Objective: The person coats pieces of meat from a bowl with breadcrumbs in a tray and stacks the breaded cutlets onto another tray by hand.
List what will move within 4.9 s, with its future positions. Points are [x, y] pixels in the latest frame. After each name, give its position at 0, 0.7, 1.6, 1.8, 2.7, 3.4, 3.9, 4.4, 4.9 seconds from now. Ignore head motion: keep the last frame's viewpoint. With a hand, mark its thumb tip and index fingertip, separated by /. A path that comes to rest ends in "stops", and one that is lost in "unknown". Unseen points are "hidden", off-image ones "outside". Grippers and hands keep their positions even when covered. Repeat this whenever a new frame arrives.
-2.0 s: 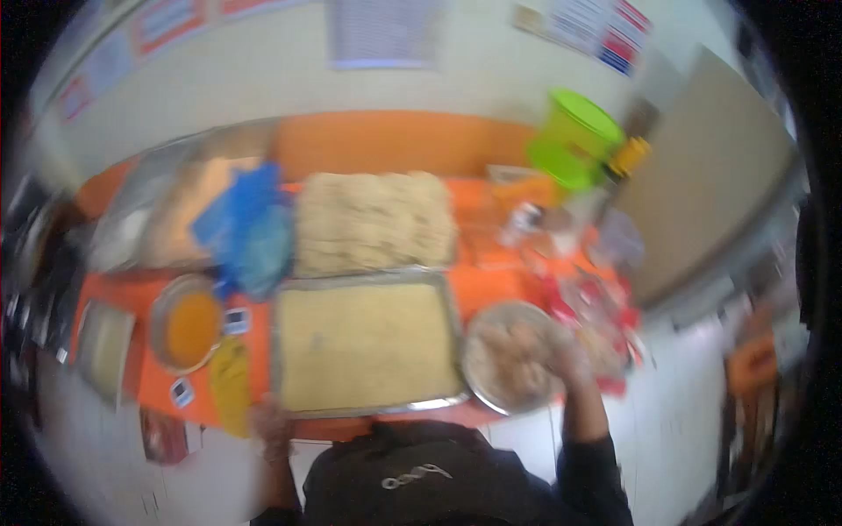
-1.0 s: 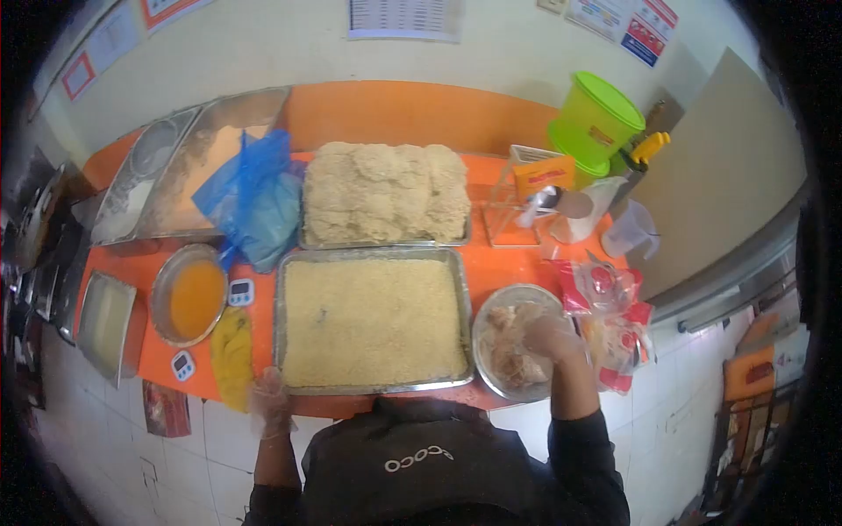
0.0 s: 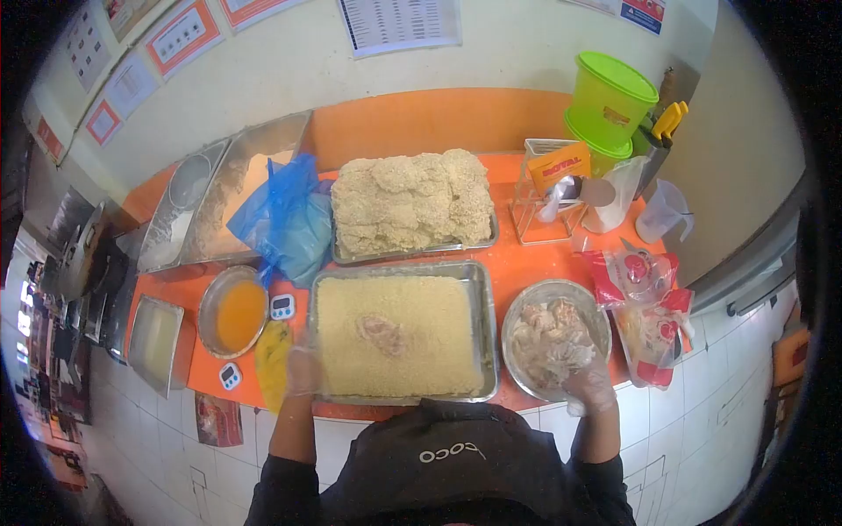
meat cutlet: [384, 334] [375, 335] hidden hidden hidden [394, 337] [396, 343] [401, 345] [397, 331]
left hand: [310, 348]/[305, 341] [390, 321]/[377, 294] [422, 326]/[406, 291] [435, 297]/[411, 257] [418, 290]/[395, 258] [414, 323]/[402, 325] [378, 363]/[366, 349] [417, 340]/[411, 320] [407, 336]/[397, 320]

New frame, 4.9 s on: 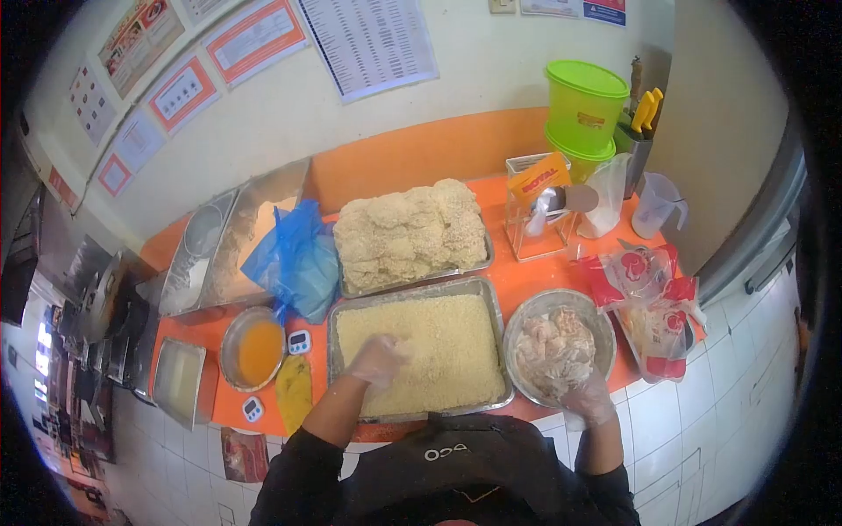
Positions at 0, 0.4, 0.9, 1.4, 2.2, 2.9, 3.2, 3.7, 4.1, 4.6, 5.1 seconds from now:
meat cutlet: [404, 355] [418, 284] [412, 183] [428, 192] [416, 196] stops
meat cutlet: hidden hidden hidden hidden hidden hidden hidden [555, 346] [540, 347] [429, 342] [406, 359]
left hand: [413, 359]/[404, 346] [430, 283]/[426, 270] [413, 164]/[411, 156] [437, 189]/[436, 179] [318, 346]/[315, 328] [318, 401]/[327, 402] [314, 403]/[323, 401] [317, 398]/[332, 405] [318, 401]/[327, 405] [322, 382]/[325, 386] [326, 380]/[320, 363]
right hand: [549, 387]/[554, 357] [560, 384]/[566, 358] [572, 385]/[576, 365] [580, 362]/[583, 345] [562, 350]/[564, 344] [570, 335]/[579, 329] [572, 338]/[574, 334] [586, 361]/[584, 351] [563, 355]/[565, 327] [468, 366]/[464, 362] [542, 372]/[550, 337]

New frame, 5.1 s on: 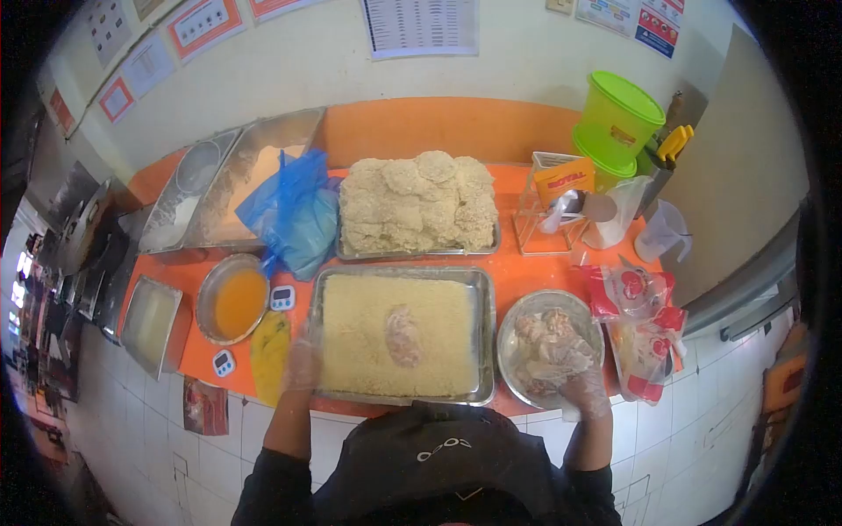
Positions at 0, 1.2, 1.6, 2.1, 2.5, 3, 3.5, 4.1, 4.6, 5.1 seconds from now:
meat cutlet: [403, 335] hidden [411, 329] [412, 331] [413, 332] [414, 334] [415, 327] [421, 332] [406, 325] [441, 247]
left hand: [306, 343]/[301, 323] [393, 331]/[383, 295] [444, 331]/[424, 294] [462, 324]/[436, 288] [442, 305]/[423, 271] [437, 349]/[426, 345] [399, 361]/[397, 340] [445, 340]/[439, 304] [405, 327]/[394, 321] [448, 230]/[444, 238]
right hand: [540, 371]/[552, 337] [545, 374]/[556, 348] [546, 375]/[555, 354] [545, 372]/[555, 352] [561, 364]/[569, 351] [552, 372]/[563, 350] [556, 372]/[566, 351] [554, 376]/[564, 354] [547, 378]/[556, 361] [559, 379]/[565, 364]

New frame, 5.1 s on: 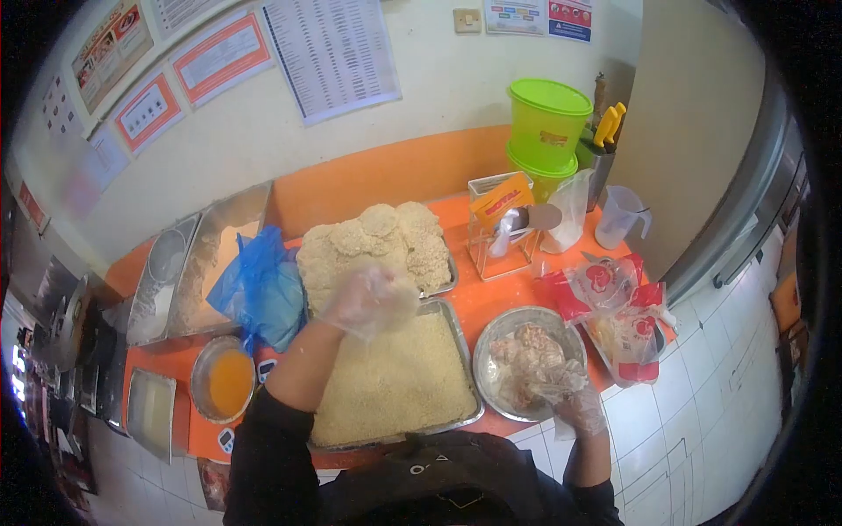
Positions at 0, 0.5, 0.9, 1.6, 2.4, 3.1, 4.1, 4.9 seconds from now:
meat cutlet: [392, 300] [412, 196] [423, 226] [412, 217] stops
left hand: [394, 283]/[394, 290] [412, 178]/[406, 177] [431, 208]/[430, 203] [301, 395]/[298, 393] [303, 425]/[295, 431] [291, 425]/[300, 436] stops
right hand: [541, 391]/[543, 376] [546, 391]/[553, 372] [548, 383]/[552, 372] [519, 352]/[526, 350] [506, 358]/[512, 350] [525, 344]/[518, 330] [499, 370]/[506, 363] [507, 371]/[514, 366]

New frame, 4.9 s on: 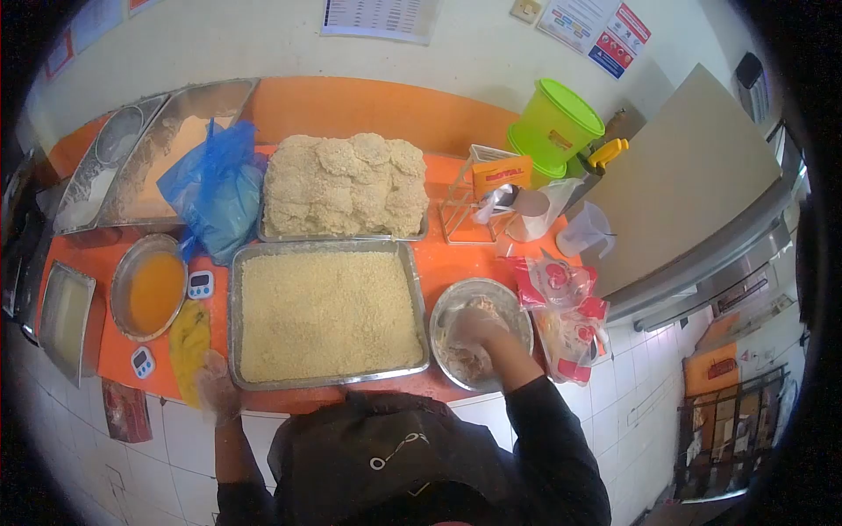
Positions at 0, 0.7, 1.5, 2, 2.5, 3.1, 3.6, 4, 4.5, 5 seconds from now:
meat cutlet: [464, 352] [472, 355] [337, 306] [333, 316] [337, 320] [339, 325] [355, 319] [345, 317] [339, 316] [333, 315]
left hand: [222, 358]/[220, 365] [219, 358]/[224, 367] [221, 354]/[224, 372] [313, 340]/[297, 315] [334, 296]/[322, 266] [337, 322]/[328, 295] [397, 300]/[389, 260] [369, 288]/[356, 247] [389, 289]/[366, 246] [338, 275]/[331, 258]
right hand: [456, 338]/[462, 334] [470, 367]/[464, 355] [383, 320]/[391, 322] [478, 350]/[469, 334] [481, 358]/[485, 335] [468, 364]/[474, 340] [471, 370]/[476, 352] [478, 365]/[480, 347] [494, 360]/[499, 344] [492, 361]/[498, 347]

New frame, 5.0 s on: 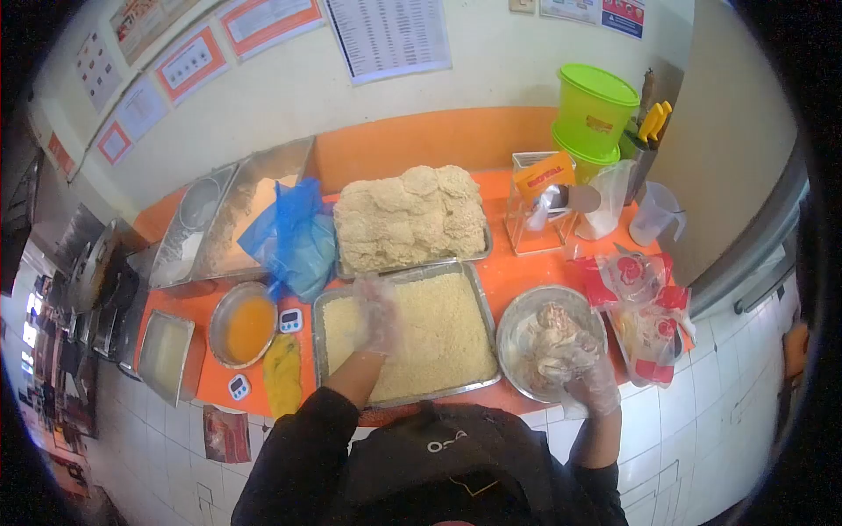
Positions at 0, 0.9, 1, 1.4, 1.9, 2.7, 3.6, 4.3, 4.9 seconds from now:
meat cutlet: [408, 337] [407, 341] [409, 339] [409, 339] [412, 341] hidden hidden [379, 340] [361, 259]
left hand: [408, 300]/[402, 286] [399, 312]/[398, 314] [379, 317]/[374, 312] [377, 362]/[369, 350] [440, 346]/[424, 313] [441, 299]/[416, 269] [433, 306]/[404, 277] [392, 338]/[380, 328] [360, 252]/[359, 235]
right hand: [548, 368]/[553, 353] [541, 358]/[543, 337] [545, 362]/[547, 342] [536, 369]/[537, 353] [547, 370]/[546, 349] unknown

